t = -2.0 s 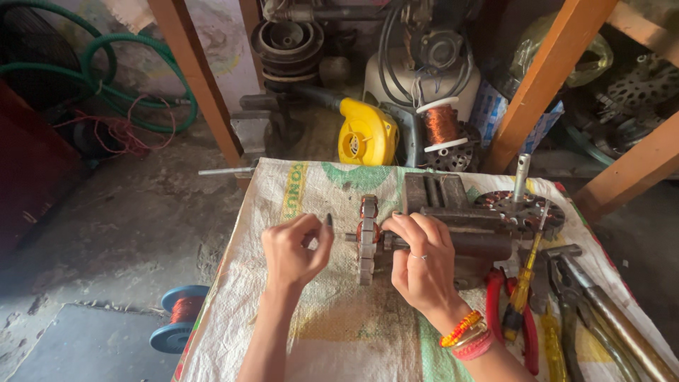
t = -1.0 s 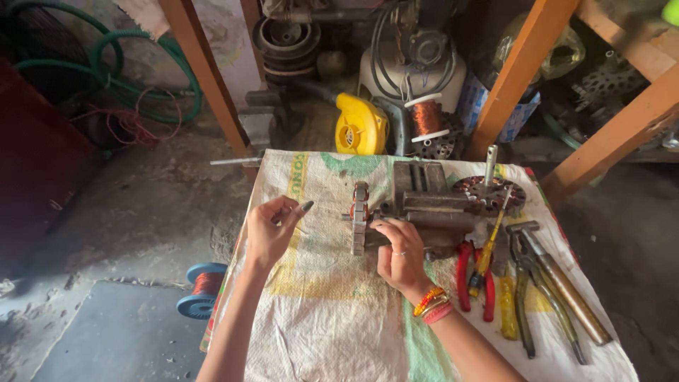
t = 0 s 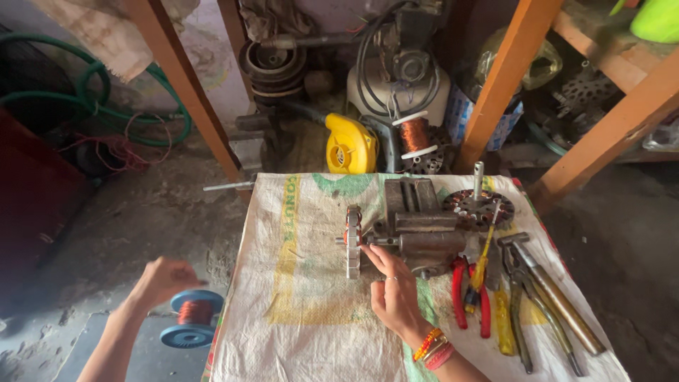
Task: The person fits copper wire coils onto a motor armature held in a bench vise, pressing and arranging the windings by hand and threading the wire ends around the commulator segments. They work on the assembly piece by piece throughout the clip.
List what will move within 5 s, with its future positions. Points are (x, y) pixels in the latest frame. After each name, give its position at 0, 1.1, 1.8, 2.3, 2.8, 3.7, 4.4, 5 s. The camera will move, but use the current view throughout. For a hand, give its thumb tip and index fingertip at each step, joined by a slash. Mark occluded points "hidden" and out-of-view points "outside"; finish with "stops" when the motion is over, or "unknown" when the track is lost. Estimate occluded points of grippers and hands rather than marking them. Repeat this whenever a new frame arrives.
blue spool of copper wire: (194, 316) (54, 240) (90, 245) (119, 251) (148, 256) (198, 263) (184, 262) (176, 257)
thin copper wire strand: (265, 260) hidden hidden hidden (354, 224) (364, 224) (372, 220) (372, 238)
left hand: (208, 276)/(205, 273) (326, 270)/(330, 259) (306, 293)/(308, 255) (352, 263)/(348, 257) (342, 230)/(343, 228) (364, 219)/(365, 211) (372, 215)/(370, 205) (361, 241)/(376, 232)
right hand: (380, 278)/(376, 246) (351, 284)/(344, 252) (344, 313)/(332, 289) (343, 332)/(328, 320) (386, 247)/(373, 234) (382, 246)/(376, 233) (376, 242)/(387, 221) (369, 242)/(386, 214)

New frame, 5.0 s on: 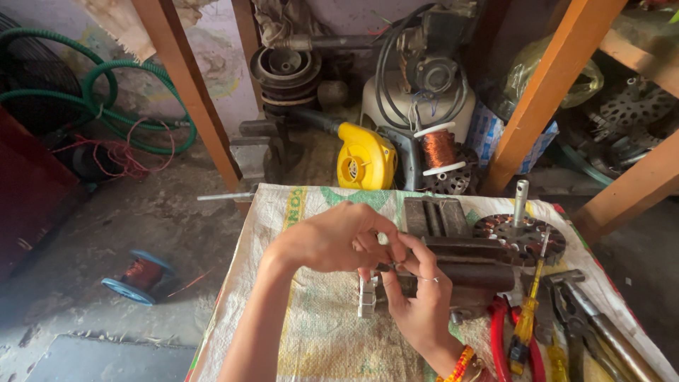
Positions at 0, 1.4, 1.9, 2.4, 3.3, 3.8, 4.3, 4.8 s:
blue spool of copper wire: (141, 276) (261, 288) stops
thin copper wire strand: (390, 264) (378, 265) (379, 267) (370, 259) (364, 241) (378, 226) hidden hidden
left hand: (378, 267)/(396, 257) (354, 278)/(356, 277) (352, 283)/(351, 285) (356, 255)/(355, 261) (346, 236)/(345, 245) (366, 224)/(380, 224) (403, 262)/(405, 243) (412, 292)/(406, 269)
right hand: (386, 269)/(408, 236) (402, 272)/(404, 264) (412, 275)/(410, 263) (421, 273)/(419, 262) (427, 267)/(432, 257) (417, 268)/(421, 254) (421, 269)/(426, 252) (422, 276)/(424, 257)

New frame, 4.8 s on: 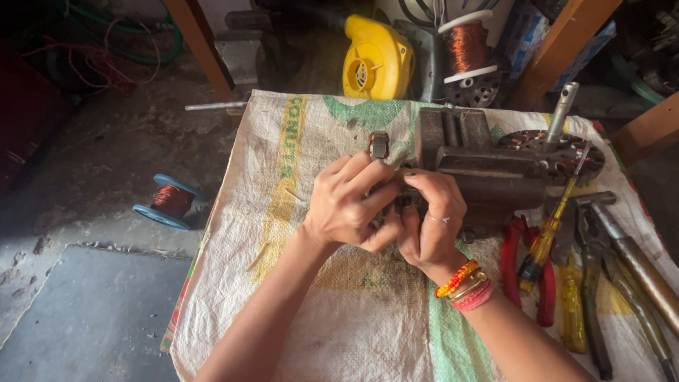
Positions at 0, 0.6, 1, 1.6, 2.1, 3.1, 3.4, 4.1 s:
thin copper wire strand: hidden (356, 186) (357, 169) (372, 155) (364, 155) (348, 157) (355, 170) (353, 150)
left hand: (396, 218)/(391, 192) (341, 164)/(323, 174) (347, 153)/(331, 171) (350, 132)/(361, 141) (398, 192)/(399, 162) (344, 166)/(335, 182) (345, 183)/(322, 185) (334, 136)/(338, 143)
right hand: (410, 201)/(413, 177) (413, 198)/(418, 184) (415, 199)/(427, 185) (408, 197)/(414, 183) (406, 199)/(416, 180) (409, 202)/(416, 180) (414, 201)/(416, 183) (418, 201)/(427, 182)

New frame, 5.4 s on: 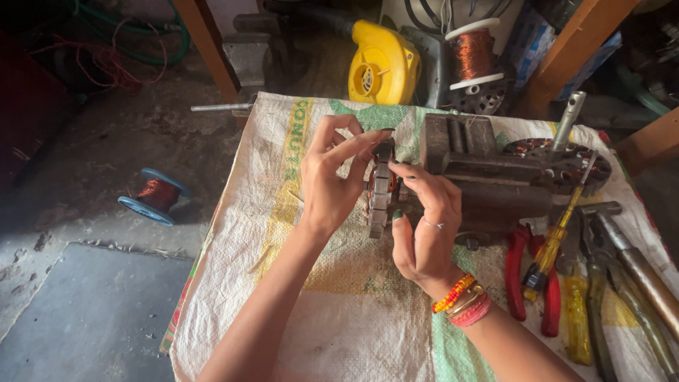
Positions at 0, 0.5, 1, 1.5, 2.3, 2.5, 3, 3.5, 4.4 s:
thin copper wire strand: (388, 152) (400, 158) (380, 163) (375, 175) (358, 169) (357, 151) hidden hidden (380, 151)
left hand: (370, 151)/(386, 126) (387, 174)/(404, 149) (359, 151)/(368, 156) (375, 174)/(362, 139) (346, 163)/(334, 160) (323, 142)/(330, 131) (382, 184)/(369, 109) (395, 189)/(377, 123) (368, 155)/(366, 163)
right hand: (397, 211)/(404, 176) (393, 213)/(411, 162) (390, 205)/(415, 160) (406, 205)/(426, 187) (406, 212)/(421, 197) (412, 201)/(422, 185) (383, 204)/(391, 167) (378, 205)/(400, 157) (389, 197)/(414, 159)

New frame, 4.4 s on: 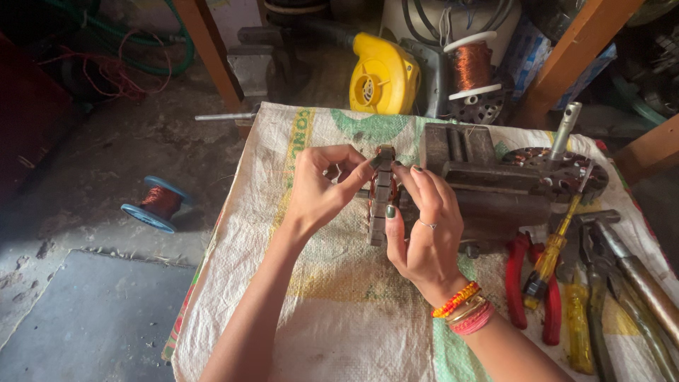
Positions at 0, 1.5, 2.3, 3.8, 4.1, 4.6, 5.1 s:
thin copper wire strand: (382, 161) (383, 198) (376, 173) (393, 188) (365, 188) (377, 186) (380, 197)
left hand: (371, 165)/(368, 173) (364, 207)/(367, 209) (366, 176)/(364, 168) (376, 220)/(383, 197) (346, 187)/(352, 185) (368, 193)/(354, 201) (365, 207)/(351, 212)
right hand: (392, 207)/(417, 169) (403, 204)/(420, 195) (407, 209)/(417, 195) (397, 214)/(407, 185) (403, 209)/(416, 183) (424, 196)/(425, 172) (418, 200)/(417, 181)

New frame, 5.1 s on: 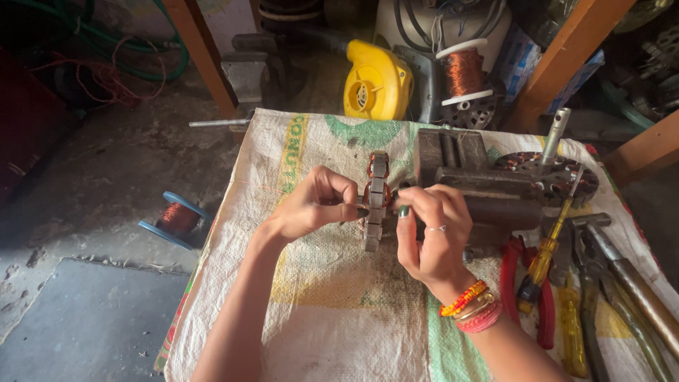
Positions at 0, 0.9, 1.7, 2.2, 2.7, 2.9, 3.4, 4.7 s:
thin copper wire strand: (368, 206) (358, 192) (358, 190) hidden hidden hidden hidden hidden
left hand: (354, 215)/(339, 221) (346, 181)/(329, 191) (332, 169)/(337, 183) (375, 247)/(374, 139) (384, 239)/(375, 141) (386, 236)/(375, 141) (385, 224)/(367, 151) (387, 228)/(376, 143)
right hand: (406, 209)/(405, 189) (419, 217)/(418, 199) (430, 205)/(425, 188) (450, 194)/(446, 171) (446, 187)/(439, 175) stops

